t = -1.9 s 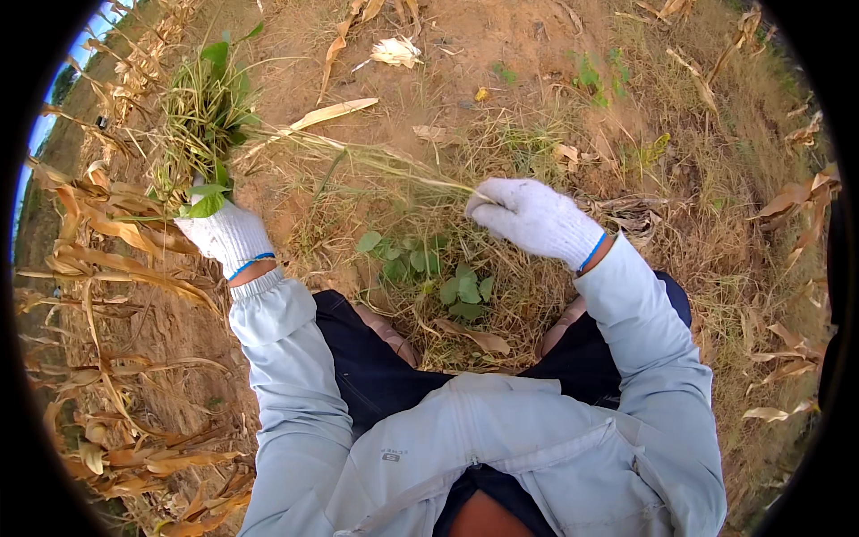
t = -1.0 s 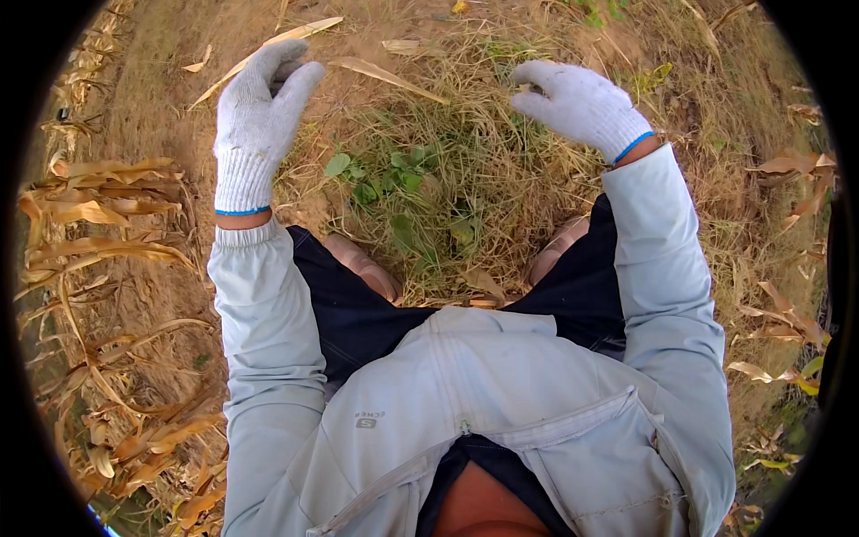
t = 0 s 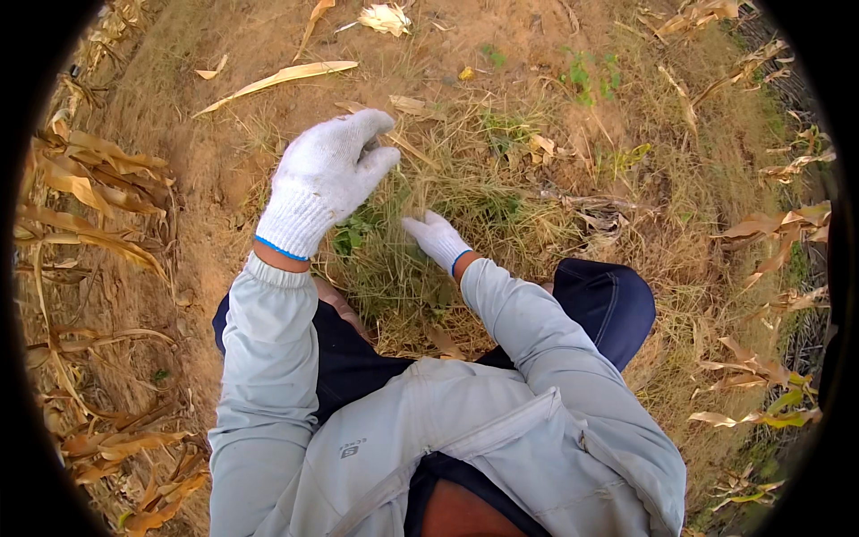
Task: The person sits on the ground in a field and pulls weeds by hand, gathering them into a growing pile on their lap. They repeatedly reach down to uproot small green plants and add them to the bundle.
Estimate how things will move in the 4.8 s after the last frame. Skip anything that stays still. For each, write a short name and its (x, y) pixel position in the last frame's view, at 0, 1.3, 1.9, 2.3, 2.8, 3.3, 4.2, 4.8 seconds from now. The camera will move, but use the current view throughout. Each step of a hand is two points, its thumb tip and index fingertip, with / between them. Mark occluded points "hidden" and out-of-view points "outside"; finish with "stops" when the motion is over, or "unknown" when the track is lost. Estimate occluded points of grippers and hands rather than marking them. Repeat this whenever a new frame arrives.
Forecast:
bundle of grass and leafy weeds: (403, 248) (624, 328) hidden hidden hidden (649, 194) (828, 320) hidden
left hand: (390, 155)/(379, 124) (518, 274)/(532, 253) (586, 333)/(612, 308) (570, 313)/(578, 287) (565, 238)/(555, 237) (486, 50)/(490, 41) (461, 282)/(437, 197) (373, 173)/(390, 174)
right hand: (405, 218)/(418, 217) (633, 299)/(658, 259) (614, 350)/(622, 328) (647, 382)/(661, 358) (647, 406)/(672, 387) (662, 323)/(673, 292) (471, 218)/(452, 198) (511, 170)/(497, 162)

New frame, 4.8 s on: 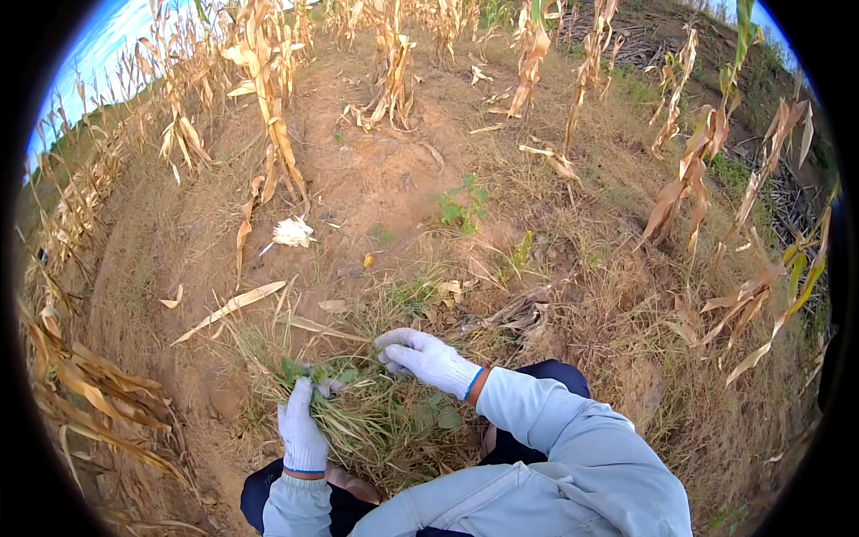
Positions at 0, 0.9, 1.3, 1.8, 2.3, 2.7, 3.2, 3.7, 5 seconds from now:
bundle of grass and leafy weeds: (336, 400) (318, 372) (356, 364) (323, 382) (327, 374) (383, 311) (379, 371) (361, 354) (408, 301)
left hand: (303, 379)/(315, 376) (328, 401)/(319, 374) (362, 395)/(373, 383) (293, 373)/(313, 366) (291, 368)/(309, 361) (315, 383)/(316, 377) (387, 406)/(339, 343) (386, 377)/(362, 349) (278, 365)/(271, 348)
right hand: (389, 344)/(382, 341) (386, 333)/(373, 338) (363, 389)/(363, 353) (383, 344)/(384, 322) (363, 404)/(359, 381) (413, 314)/(431, 297) (375, 389)/(380, 370) (368, 349)/(356, 338) (475, 253)/(479, 232)

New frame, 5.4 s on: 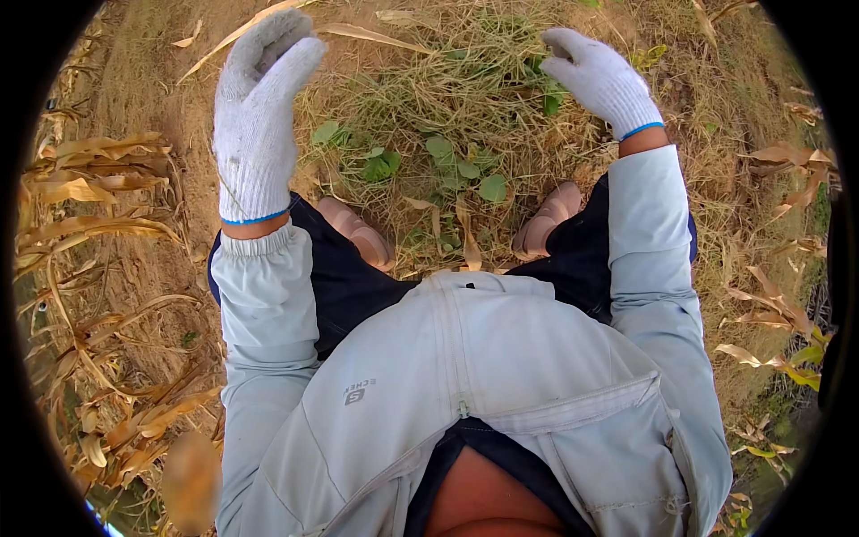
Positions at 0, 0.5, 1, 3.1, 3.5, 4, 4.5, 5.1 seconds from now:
bundle of grass and leafy weeds: (450, 101) (450, 101) (450, 101) (450, 101) (450, 101) (450, 101) (450, 101) (465, 136)
left hand: (302, 39)/(292, 16) (307, 42)/(298, 15) (248, 86)/(238, 76) (243, 126)/(258, 105) (240, 131)/(254, 109) (238, 134)/(252, 108) (257, 87)/(270, 63) (307, 74)/(320, 45)
right hand: (547, 61)/(550, 33) (454, 218)/(448, 207) (398, 199)/(377, 163) (409, 236)/(404, 222) (400, 234)/(399, 228) (404, 230)/(407, 226) (410, 231)/(415, 232) (446, 96)/(452, 105)

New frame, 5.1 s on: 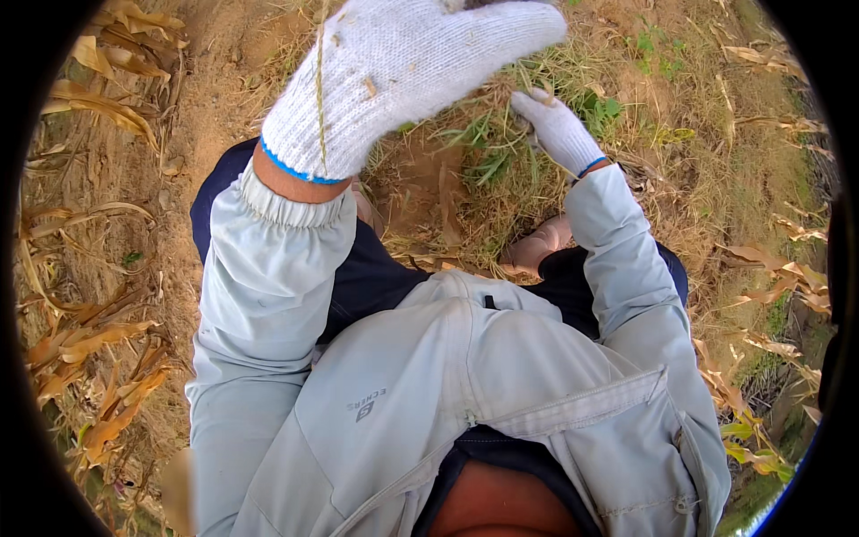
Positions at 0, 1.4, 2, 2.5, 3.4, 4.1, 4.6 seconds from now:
bundle of grass and leafy weeds: (510, 141) (517, 119) stops
long dry corn leaf: hidden hidden (400, 207) (378, 129) (372, 183) (439, 71) (439, 71)
small dry corn husk piece: hidden hidden hidden (405, 68) (379, 40) outside (654, 102)
left hand: (562, 21)/(547, 2) outside outside outside outside outside outside
right hand: (517, 98)/(515, 108) (379, 200)/(389, 203) (390, 179)/(392, 188) (428, 107)/(424, 112) (380, 185)/(386, 195) (560, 5)/(554, 21) (625, 113)/(628, 114)

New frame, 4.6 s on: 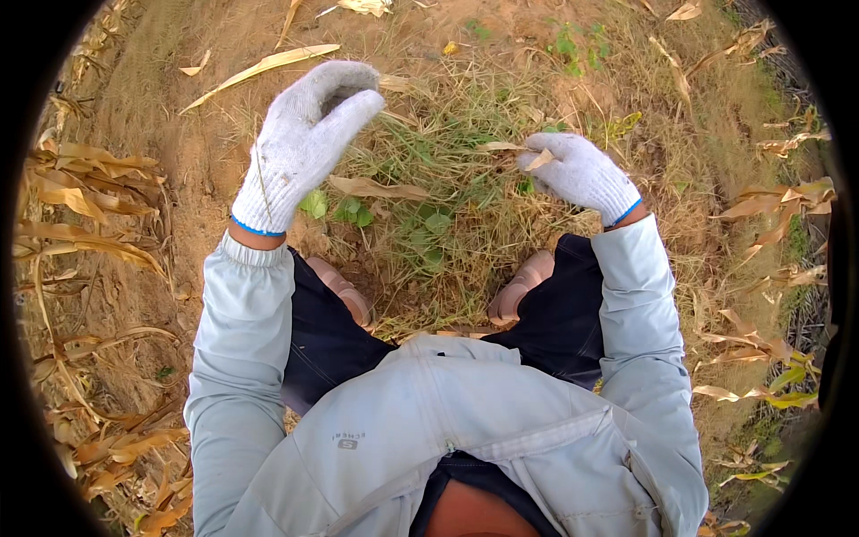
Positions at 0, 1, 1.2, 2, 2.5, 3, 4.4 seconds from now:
small dry corn husk piece: (517, 152) (569, 75) (553, 79) (517, 95) (588, 71) (704, 104) (552, 115)
left hand: (370, 102)/(373, 80) (446, 144)/(425, 142) (447, 157)/(426, 155) (435, 163)/(415, 163) (456, 169)/(441, 154) (362, 134)/(358, 104) (383, 135)/(377, 123)
right hand: (525, 156)/(535, 152) (546, 98)/(552, 88) (523, 121)/(530, 88) (494, 115)/(492, 110) (561, 78)/(559, 80) (687, 111)/(684, 110) (553, 126)/(562, 125)

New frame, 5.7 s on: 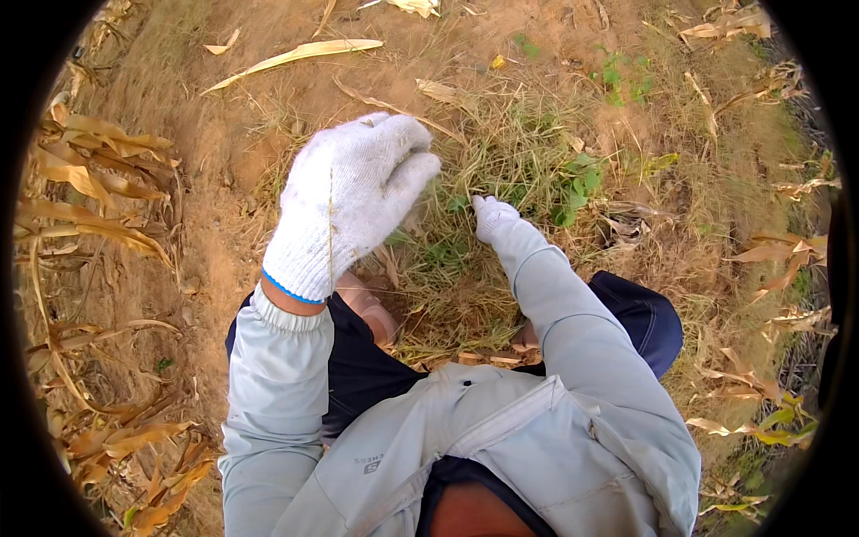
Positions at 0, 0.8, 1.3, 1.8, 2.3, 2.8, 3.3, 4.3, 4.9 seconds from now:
bundle of grass and leafy weeds: (497, 188) (645, 106) (687, 226) (646, 196) (658, 264) (621, 200) (573, 154) (358, 278) (209, 240)
left hand: (421, 164)/(414, 145) (453, 153)/(437, 122) (563, 194)/(532, 137) (452, 89)/(452, 86) (556, 238)/(519, 157) (530, 165)/(519, 153) (485, 148)/(471, 156) (407, 112)/(412, 123) (202, 90)/(211, 94)
right hand: (480, 226)/(478, 200) (667, 80)/(658, 71) (573, 172)/(561, 160) (710, 145)/(709, 145) (569, 200)/(556, 188) (621, 140)/(620, 129) (705, 138)/(708, 124) (572, 173)/(568, 117) (580, 171)/(590, 168)

